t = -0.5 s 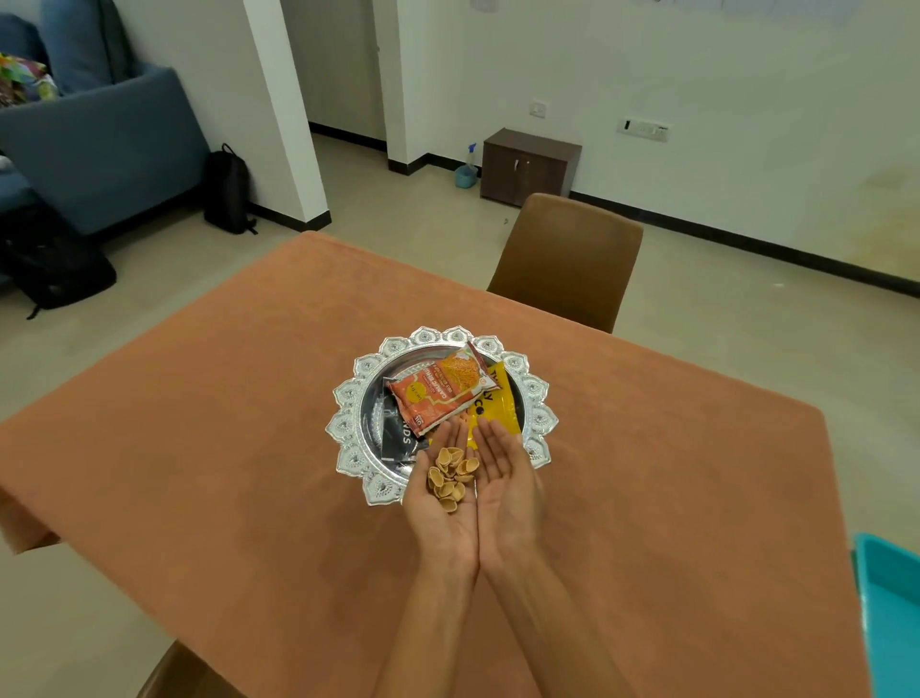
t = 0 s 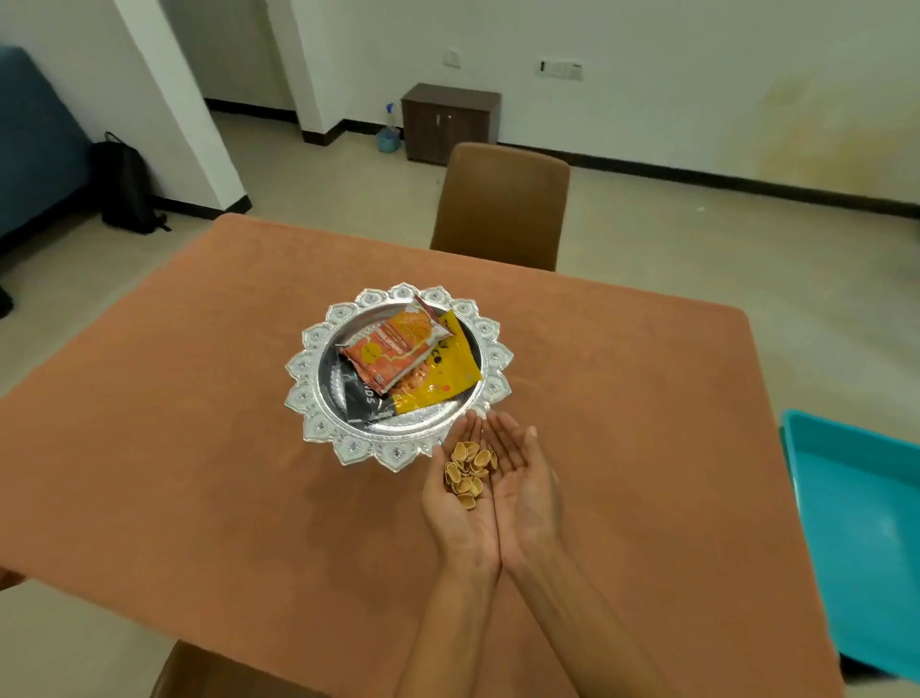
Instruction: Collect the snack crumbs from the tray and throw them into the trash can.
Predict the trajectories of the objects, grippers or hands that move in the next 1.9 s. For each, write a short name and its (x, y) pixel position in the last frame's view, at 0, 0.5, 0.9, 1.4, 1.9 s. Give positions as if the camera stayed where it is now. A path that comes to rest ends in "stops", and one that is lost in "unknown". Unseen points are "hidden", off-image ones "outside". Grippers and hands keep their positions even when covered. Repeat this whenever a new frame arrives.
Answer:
handful of golden snack crumbs: (571, 531) (762, 666) outside outside outside

